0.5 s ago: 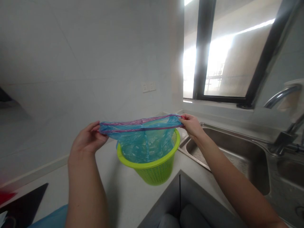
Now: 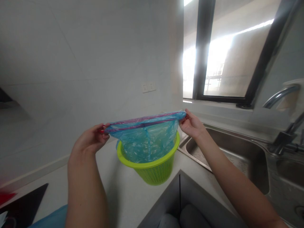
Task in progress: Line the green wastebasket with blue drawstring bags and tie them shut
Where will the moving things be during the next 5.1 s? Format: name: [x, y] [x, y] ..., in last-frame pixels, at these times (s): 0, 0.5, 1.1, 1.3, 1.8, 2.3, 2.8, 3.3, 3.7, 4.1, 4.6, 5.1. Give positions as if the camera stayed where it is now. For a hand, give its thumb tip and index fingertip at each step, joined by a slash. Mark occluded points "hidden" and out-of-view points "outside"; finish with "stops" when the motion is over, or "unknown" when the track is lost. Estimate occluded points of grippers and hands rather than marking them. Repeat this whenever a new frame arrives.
left hand: [105, 127]/[105, 124] [104, 128]/[101, 125] [106, 128]/[103, 125] [107, 128]/[104, 125] [103, 127]/[101, 124] [105, 128]/[95, 127] [101, 124]/[100, 119] [97, 123]/[91, 122] [100, 126]/[97, 124] [105, 128]/[105, 123] [107, 123]/[103, 122] [103, 122]/[100, 119]
right hand: [184, 109]/[187, 111] [183, 110]/[185, 113] [187, 109]/[189, 112] [186, 109]/[188, 111] [181, 111]/[177, 112] [189, 109]/[191, 109] [184, 111]/[185, 114] [191, 109]/[198, 115] [188, 110]/[191, 112] [185, 111]/[191, 114] [189, 109]/[193, 112] [187, 110]/[187, 116]

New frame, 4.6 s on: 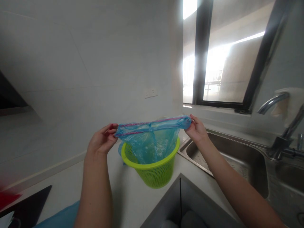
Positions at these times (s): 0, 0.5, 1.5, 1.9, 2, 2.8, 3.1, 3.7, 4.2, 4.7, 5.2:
blue drawstring bag: [152, 141] [150, 144] [151, 146] [149, 150] [149, 149] [150, 140] [149, 147] [149, 150] [151, 151] stops
left hand: [113, 127]/[110, 125] [110, 125]/[107, 123] [112, 124]/[110, 117] [127, 124]/[124, 114] [122, 119]/[122, 118] [95, 120]/[99, 120] [104, 117]/[108, 117] [144, 124]/[141, 127] [148, 126]/[143, 123] [144, 124]/[142, 124] [149, 127]/[146, 126]
right hand: [188, 114]/[193, 117] [186, 115]/[187, 121] [186, 112]/[182, 111] [169, 120]/[166, 118] [170, 116]/[171, 122] [185, 108]/[187, 113] [176, 107]/[176, 113] [142, 122]/[143, 126] [141, 121]/[145, 131] [140, 123]/[148, 133] [144, 124]/[149, 123]

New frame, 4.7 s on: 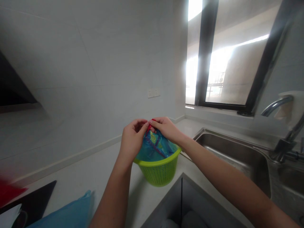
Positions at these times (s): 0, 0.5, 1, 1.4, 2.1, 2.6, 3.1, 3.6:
blue drawstring bag: [156, 148] [157, 148] [156, 148] [155, 148] [156, 140] [158, 141] [164, 146] [159, 147]
left hand: [150, 123]/[148, 122] [154, 126]/[151, 125] [154, 128]/[158, 128] [157, 130]/[158, 129] [127, 125]/[122, 124] [129, 122]/[126, 120] [167, 131]/[165, 124] [161, 127]/[162, 124]
right hand: [147, 121]/[153, 131] [150, 122]/[154, 122] [161, 132]/[157, 133] [159, 134]/[154, 130] [183, 124]/[188, 131] [178, 119]/[177, 124] [167, 129]/[168, 133] [166, 132]/[164, 128]

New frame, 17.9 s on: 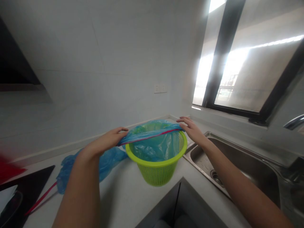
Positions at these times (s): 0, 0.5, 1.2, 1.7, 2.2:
blue drawstring bag: [155, 141] [158, 140] [158, 141] [159, 136] [161, 136]
green wastebasket: [157, 165] [157, 165] [158, 166] [158, 157] [160, 156]
left hand: [130, 134]/[131, 131] [143, 150]/[140, 152] [148, 166]/[145, 168] [143, 156]/[144, 160] [149, 155]/[149, 159]
right hand: [179, 126]/[176, 124] [182, 133]/[184, 138] [189, 146]/[183, 143] [190, 145]/[187, 144] [186, 142]/[184, 145]

